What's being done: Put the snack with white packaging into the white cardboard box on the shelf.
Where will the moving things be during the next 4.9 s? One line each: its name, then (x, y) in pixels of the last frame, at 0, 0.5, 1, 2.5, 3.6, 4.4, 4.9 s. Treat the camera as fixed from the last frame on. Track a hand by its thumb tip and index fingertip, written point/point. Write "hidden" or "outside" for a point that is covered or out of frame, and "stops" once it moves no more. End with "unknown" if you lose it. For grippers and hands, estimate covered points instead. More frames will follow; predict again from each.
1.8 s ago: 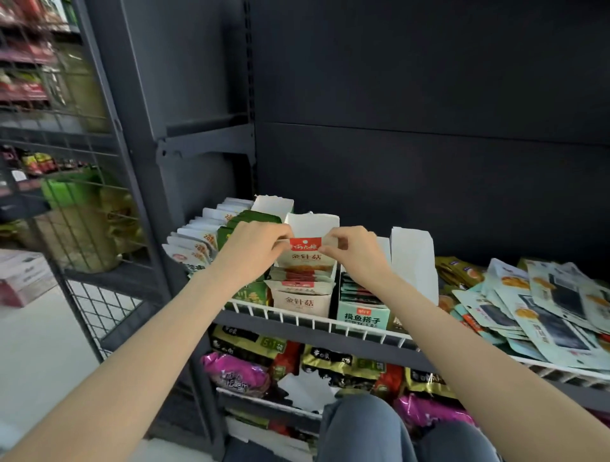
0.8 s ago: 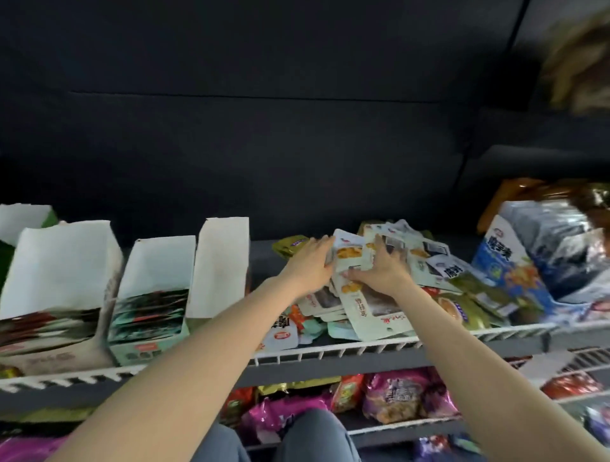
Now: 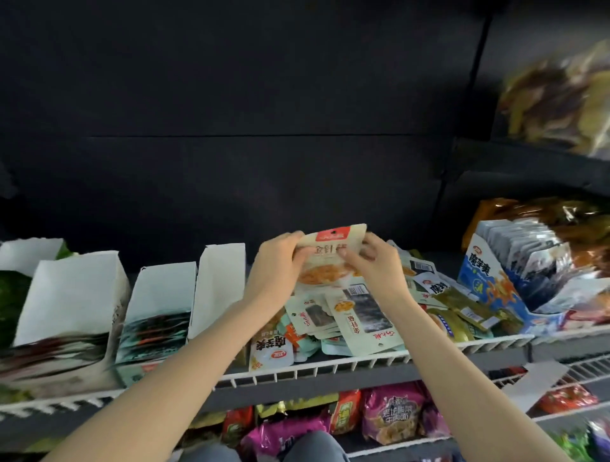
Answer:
white enoki snack packet: (329, 257) (31, 262) outside hidden hidden hidden hidden
white enoki snack packet: (365, 316) (365, 316) (365, 316) (353, 327) (62, 256) outside hidden
left hand: (309, 241)/(309, 232) (49, 235)/(51, 232) outside (311, 297)/(320, 272) (46, 260)/(47, 262) outside (174, 270)/(183, 250)
right hand: (336, 249)/(337, 238) (124, 249)/(113, 242) (48, 286)/(49, 280) (322, 310)/(336, 303) (109, 231)/(101, 235) (49, 317)/(31, 317) (226, 264)/(217, 255)

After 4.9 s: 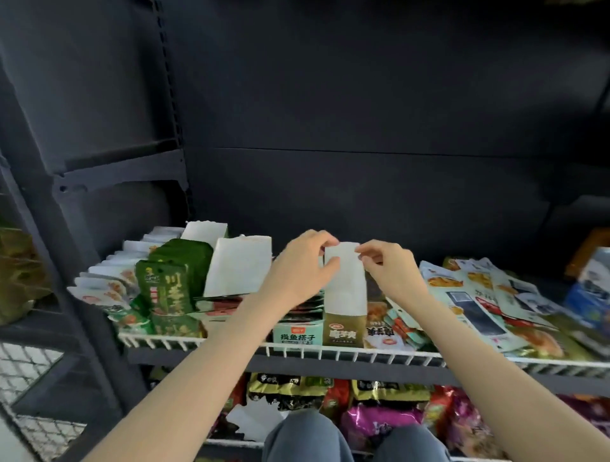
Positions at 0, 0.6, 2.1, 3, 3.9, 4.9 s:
white enoki snack packet: (475, 317) (452, 314) (221, 277) hidden hidden hidden
white enoki snack packet: hidden hidden (416, 313) (416, 313) (450, 279) (228, 266)
left hand: (342, 254)/(344, 241) (418, 300)/(415, 297) (207, 264)/(212, 254) (377, 258)/(379, 244) (450, 310)/(442, 264) (224, 254)/(221, 243)
right hand: (368, 256)/(358, 249) (444, 303)/(443, 304) (250, 260)/(245, 258) (404, 271)/(403, 256) (469, 265)/(460, 254) (253, 265)/(260, 269)

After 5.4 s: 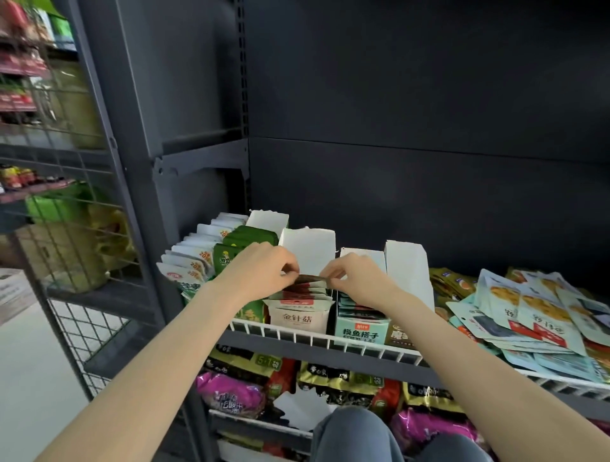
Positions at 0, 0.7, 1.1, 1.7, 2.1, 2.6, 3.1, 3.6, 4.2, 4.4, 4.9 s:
white enoki snack packet: (548, 321) (551, 306) (570, 302) (543, 237) (365, 230) (296, 246) (317, 269) hidden hidden hidden hidden
white enoki snack packet: hidden hidden hidden hidden (515, 307) (515, 307) (515, 307) (510, 303) (505, 300) (505, 293) (450, 222)
left hand: (298, 267)/(302, 267) (496, 300)/(495, 279) (509, 325)/(506, 295) (443, 236)/(447, 226) (317, 230)/(314, 217) (279, 240)/(271, 221) (310, 261)/(313, 259) (469, 270)/(469, 262) (489, 306)/(481, 299) (479, 276)/(487, 269) (404, 227)/(402, 219)
right hand: (330, 277)/(320, 276) (510, 317)/(542, 290) (539, 287)/(538, 304) (469, 244)/(466, 235) (349, 243)/(341, 244) (320, 248)/(313, 250) (340, 265)/(322, 261) (479, 282)/(470, 270) (503, 303)/(511, 282) (507, 296)/(518, 256) (458, 231)/(450, 231)

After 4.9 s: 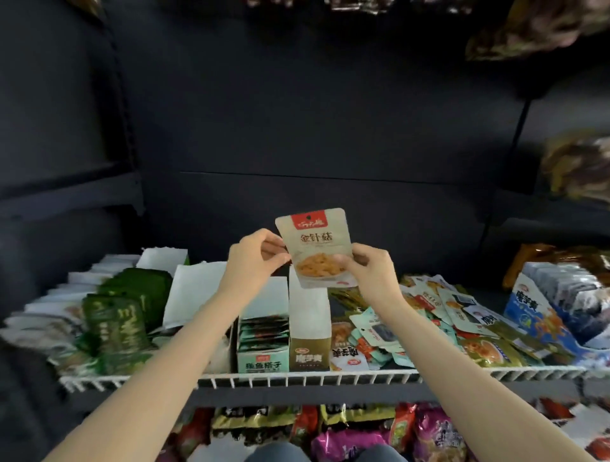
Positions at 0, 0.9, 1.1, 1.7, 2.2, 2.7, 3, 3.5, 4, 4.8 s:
white enoki snack packet: (318, 248) (184, 314) hidden hidden hidden hidden hidden hidden hidden hidden
white enoki snack packet: hidden (373, 316) (373, 316) (394, 300) (400, 302) (383, 283) (301, 244) (161, 298) hidden hidden
white enoki snack packet: hidden hidden hidden hidden hidden hidden hidden (375, 313) (375, 313) (397, 302)
left hand: (286, 255)/(282, 247) (171, 295)/(177, 297) (196, 297)/(199, 294) (368, 294)/(368, 284) (376, 313)/(368, 314) (370, 256)/(367, 257) (276, 242)/(274, 232) (152, 278)/(156, 267) (190, 296)/(198, 294) (378, 313)/(367, 308)
right hand: (333, 253)/(328, 253) (213, 300)/(207, 299) (223, 301)/(215, 281) (388, 314)/(399, 295) (399, 312)/(400, 308) (386, 275)/(381, 270) (315, 248)/(318, 257) (206, 293)/(205, 302) (238, 296)/(219, 291) (398, 319)/(402, 306)

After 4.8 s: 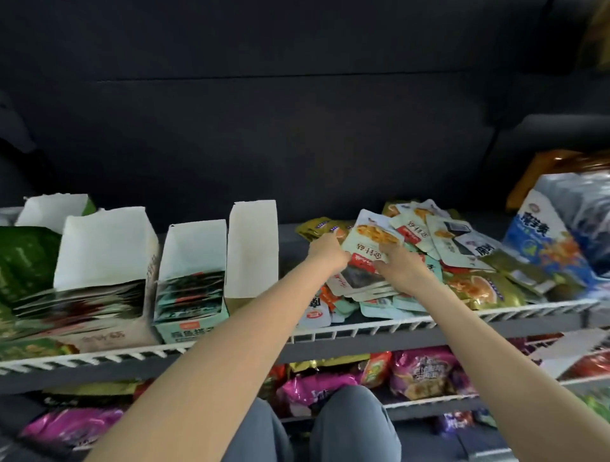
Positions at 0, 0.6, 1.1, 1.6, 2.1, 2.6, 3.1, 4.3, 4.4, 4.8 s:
white enoki snack packet: (371, 241) (329, 220) (58, 177) outside hidden hidden hidden hidden hidden hidden
white enoki snack packet: hidden hidden (373, 241) (373, 241) (373, 241) (363, 236) (369, 240) (85, 225) (88, 240) hidden
left hand: (349, 254)/(337, 248) (313, 185)/(309, 181) (80, 183)/(75, 189) (16, 242)/(21, 238) (72, 247)/(92, 247) (317, 225)/(327, 229) (342, 241)/(335, 243) outside outside/(3, 233) (39, 264)/(57, 252)
right hand: (374, 259)/(381, 243) (341, 212)/(348, 219) (170, 182)/(159, 179) (116, 256)/(118, 257) (128, 246)/(115, 247) (350, 239)/(353, 220) (366, 258)/(372, 242) (90, 234)/(80, 237) (92, 247)/(86, 247) (100, 254)/(92, 260)

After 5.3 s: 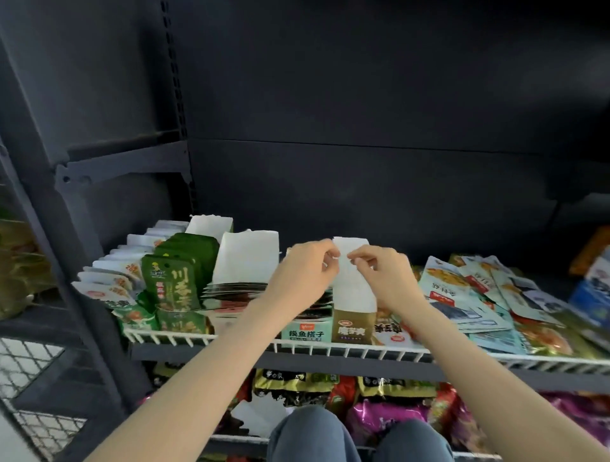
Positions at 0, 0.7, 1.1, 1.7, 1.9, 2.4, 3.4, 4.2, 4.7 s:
white enoki snack packet: (444, 284) (445, 284) (441, 271) (320, 234) (250, 235) (240, 269) hidden hidden hidden
white enoki snack packet: (462, 314) (462, 314) (462, 314) (462, 314) (462, 314) (462, 314) (448, 310) (429, 239) (280, 226)
left hand: (341, 257)/(347, 250) (422, 292)/(416, 293) (427, 261)/(429, 266) (289, 215)/(293, 217) (226, 217)/(230, 215) (230, 254)/(235, 250) (419, 304)/(408, 298) (395, 230)/(378, 201) (260, 218)/(259, 222)
right hand: (363, 257)/(350, 255) (436, 304)/(443, 298) (455, 277)/(462, 249) (337, 230)/(337, 238) (276, 235)/(282, 248) (264, 264)/(256, 267) (453, 314)/(448, 301) (427, 244)/(419, 234) (299, 237)/(288, 228)

